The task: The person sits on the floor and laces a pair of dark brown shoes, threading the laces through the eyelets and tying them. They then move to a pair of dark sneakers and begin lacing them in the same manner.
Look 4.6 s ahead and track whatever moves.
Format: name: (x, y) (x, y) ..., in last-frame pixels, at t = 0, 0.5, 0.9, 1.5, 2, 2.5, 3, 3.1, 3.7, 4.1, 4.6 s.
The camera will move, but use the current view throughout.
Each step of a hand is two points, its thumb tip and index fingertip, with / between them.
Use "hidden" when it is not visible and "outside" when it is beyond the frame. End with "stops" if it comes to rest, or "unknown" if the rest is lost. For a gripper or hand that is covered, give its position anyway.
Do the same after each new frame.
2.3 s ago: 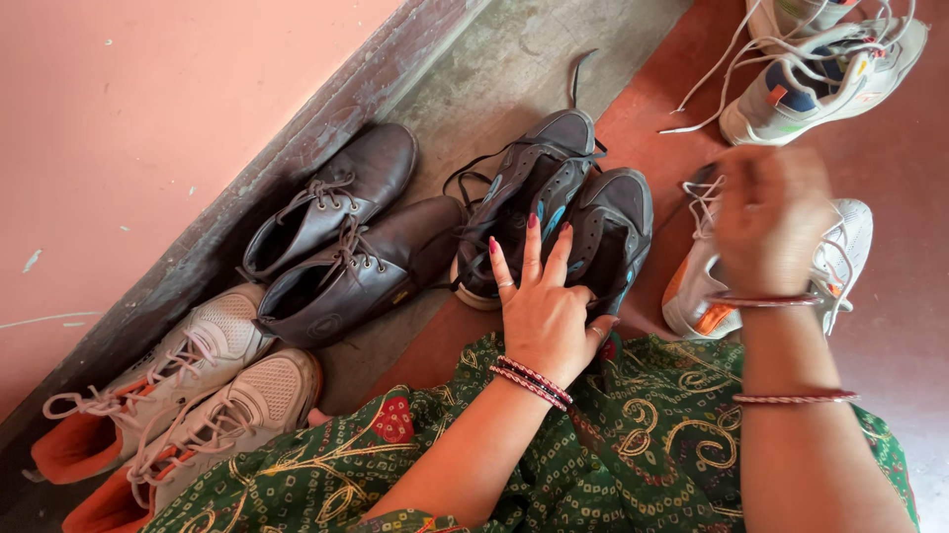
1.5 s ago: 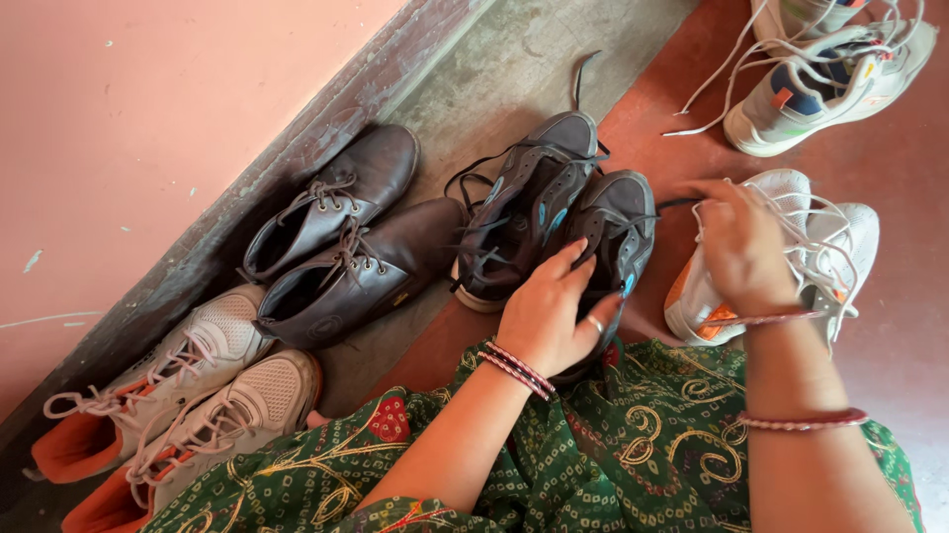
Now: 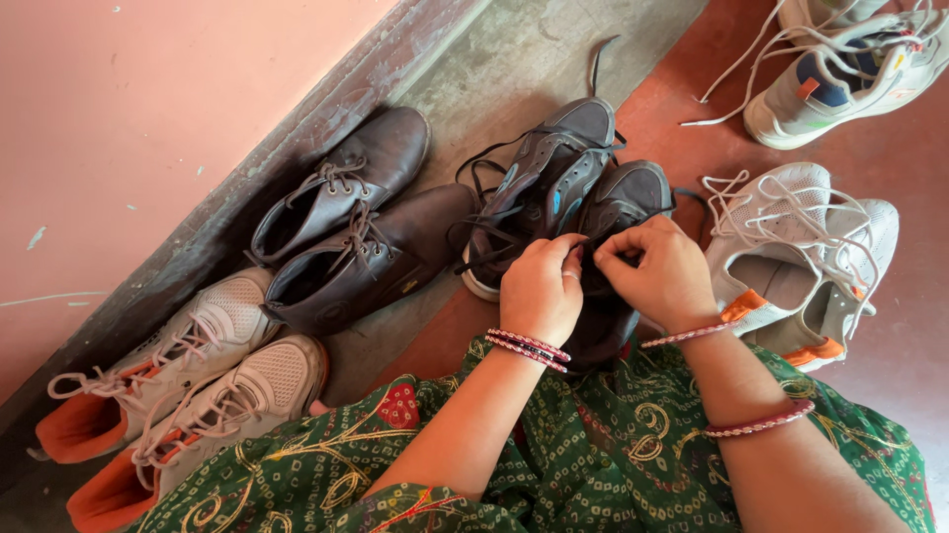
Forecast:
dark sneaker with blue logo: (615, 259) (615, 266) (610, 269) (613, 266) (622, 267) (618, 285) (615, 282) (614, 277) stops
black shoelace: (611, 225) (606, 237) (601, 240) (601, 239) (749, 201) (621, 248) (613, 255) (626, 245) (638, 238) (769, 195) (783, 219)
left hand: (579, 252)/(584, 239) (579, 252)/(587, 238) (573, 253)/(585, 240) (593, 295)/(580, 223) (587, 285)/(580, 239) (598, 284)/(588, 262) (582, 278)/(568, 283) (574, 279)/(563, 279) (575, 279)/(575, 267) (572, 276)/(570, 269) (575, 276)/(569, 273)
right hand: (601, 257)/(609, 253) (606, 258)/(613, 248) (614, 259)/(611, 233) (604, 243)/(602, 236) outside/(935, 147) (637, 226)/(645, 211) (629, 246)/(644, 236) (637, 240)/(645, 229) (670, 198)/(675, 192) outside/(938, 154) outside

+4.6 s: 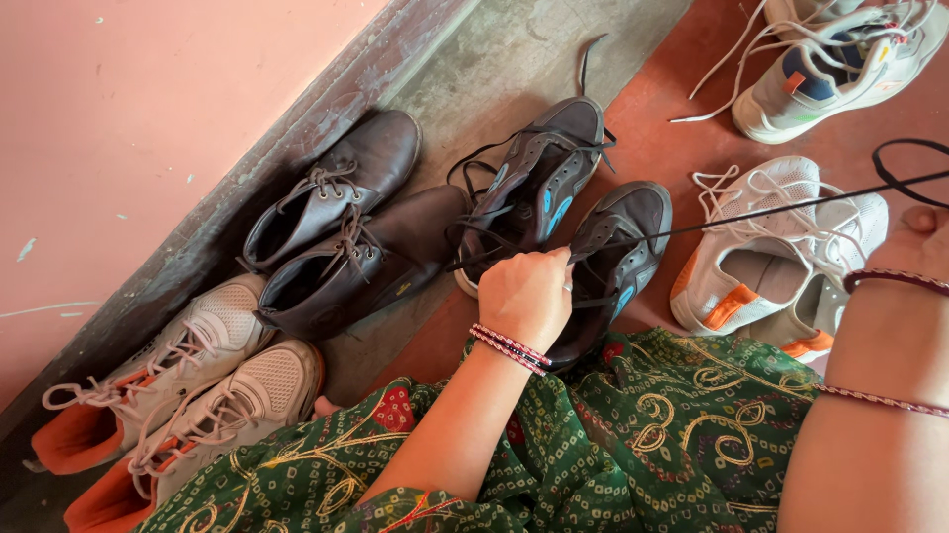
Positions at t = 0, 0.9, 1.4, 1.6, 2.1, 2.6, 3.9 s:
black shoelace: (771, 212) (773, 234) (709, 248) (630, 272) (641, 253) (610, 271) (610, 299)
left hand: (566, 275)/(560, 272) (580, 297)/(604, 249) (602, 284)/(594, 247) (607, 297)/(595, 253) (608, 312)/(589, 277) (610, 304)/(589, 273) (595, 294)/(597, 288)
right hand: outside/(935, 160) (855, 233)/(844, 226) (791, 221)/(770, 204) (704, 236)/(698, 224) (656, 252)/(650, 237) (613, 270)/(610, 257) (618, 307)/(623, 298)

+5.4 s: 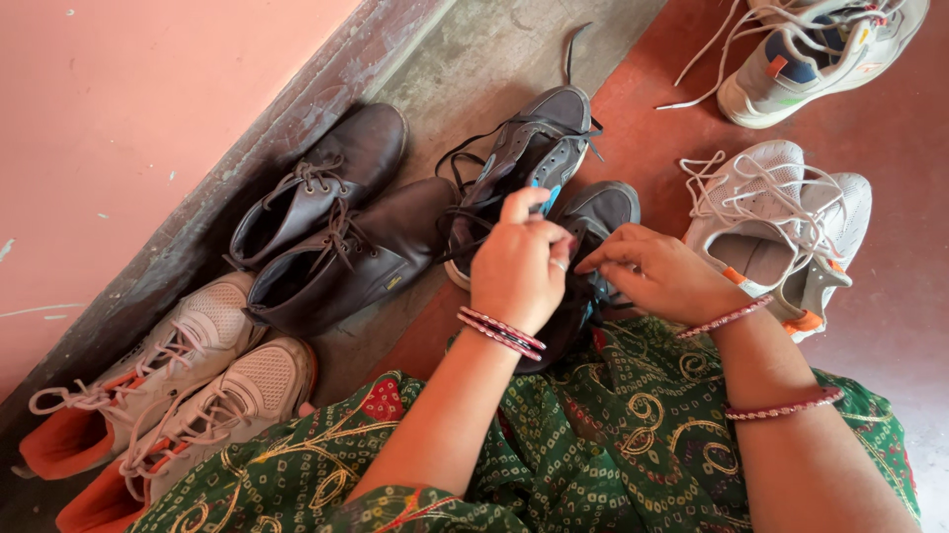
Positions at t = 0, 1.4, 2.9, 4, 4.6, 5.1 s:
dark sneaker with blue logo: (580, 272) (593, 268) (596, 259) (597, 243) (599, 246) (598, 252)
black shoelace: (584, 266) (613, 302) (596, 267) (751, 197) (757, 190) (743, 198)
left hand: (564, 248)/(567, 246) (586, 314)/(575, 291) (579, 311)/(564, 212) (585, 304)/(566, 211) (588, 266)/(566, 232) (569, 252)/(556, 250)
right hand: (605, 276)/(587, 270) (598, 277)/(598, 279) (596, 248)/(605, 254) (925, 125)/(909, 133) (923, 122)/(919, 116) (839, 157)/(883, 162)

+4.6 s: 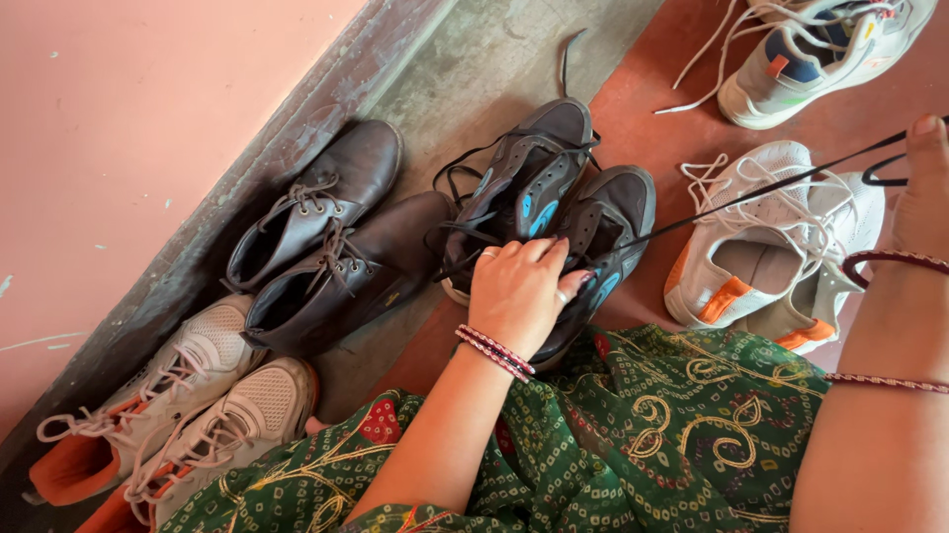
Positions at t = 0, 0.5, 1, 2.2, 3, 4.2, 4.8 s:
dark sneaker with blue logo: (596, 256) (596, 262) (592, 259) (585, 269) stops
black shoelace: (756, 194) (743, 202) (627, 230) (591, 257) (581, 256) (749, 211) (753, 226)
left hand: (586, 276)/(563, 244) (566, 263)/(554, 261) (561, 280)/(569, 241) (569, 290)/(572, 243) (565, 286)/(568, 263) (538, 285)/(538, 262) (542, 289)/(541, 258)
right hand: (920, 120)/(916, 114) (837, 158)/(884, 161) (664, 211)/(660, 202) (601, 252)/(629, 237) (583, 245)/(586, 237) (682, 187)/(686, 187) (778, 148)/(780, 145)

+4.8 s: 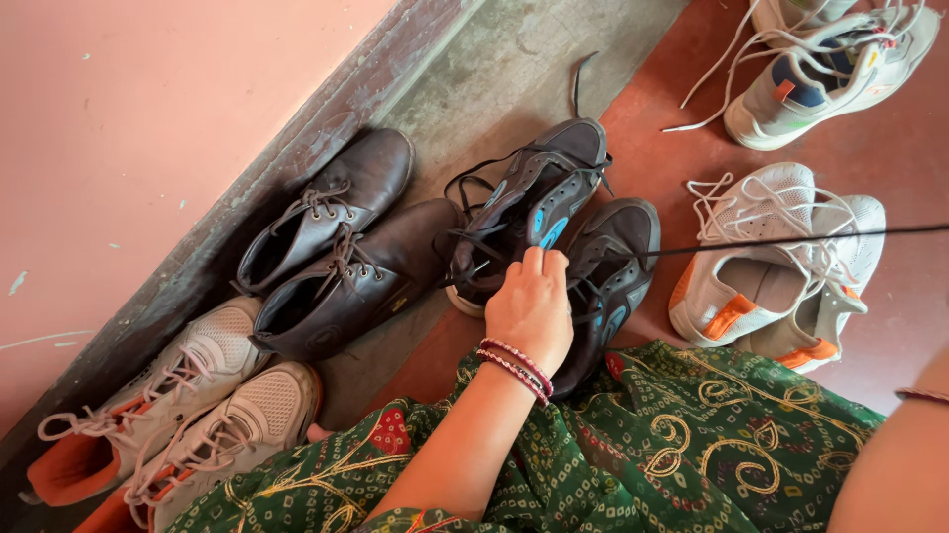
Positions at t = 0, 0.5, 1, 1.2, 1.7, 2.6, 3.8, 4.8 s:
dark sneaker with blue logo: (603, 284) (608, 280) (614, 277) (613, 267) (606, 307) (616, 264) stops
black shoelace: (771, 241) (612, 255) (635, 214) (664, 232) (645, 265) (636, 256) (627, 263) (633, 274)
left hand: (556, 297)/(556, 265) (571, 294)/(581, 248) (581, 304)/(601, 267) (609, 313)/(598, 264) (588, 286)/(585, 245) (615, 315)/(601, 268) (597, 313)/(614, 274) (590, 312)/(608, 283)
right hand: (800, 164)/(801, 161) (636, 264)/(645, 236) (661, 191)/(664, 177) (723, 195)/(705, 180) (683, 278)/(669, 266) (637, 285)/(645, 282) (633, 278)/(646, 256) (652, 282)/(643, 260)

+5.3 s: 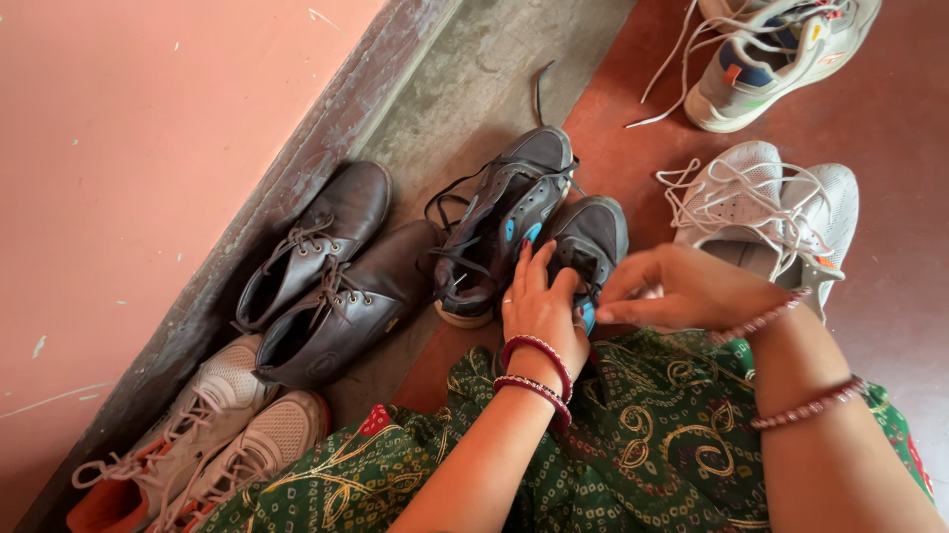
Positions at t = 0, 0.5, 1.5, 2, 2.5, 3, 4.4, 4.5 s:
black shoelace: (593, 281) (587, 269) (617, 225) (713, 199) (757, 211) (745, 196) (573, 254) (568, 255)
left hand: (570, 316)/(576, 291) (568, 321)/(586, 299) (573, 316)/(574, 285) (569, 315)/(573, 283) (568, 315)/(572, 281) (570, 308)/(563, 273) (555, 280)/(541, 249) (554, 281)/(544, 253)
right hand: (612, 313)/(616, 315) (598, 277)/(595, 262) (658, 171)/(656, 172) (916, 119)/(890, 118) (913, 126)/(901, 122) (858, 140)/(858, 130) (584, 258)/(584, 245) (576, 257)/(579, 248)

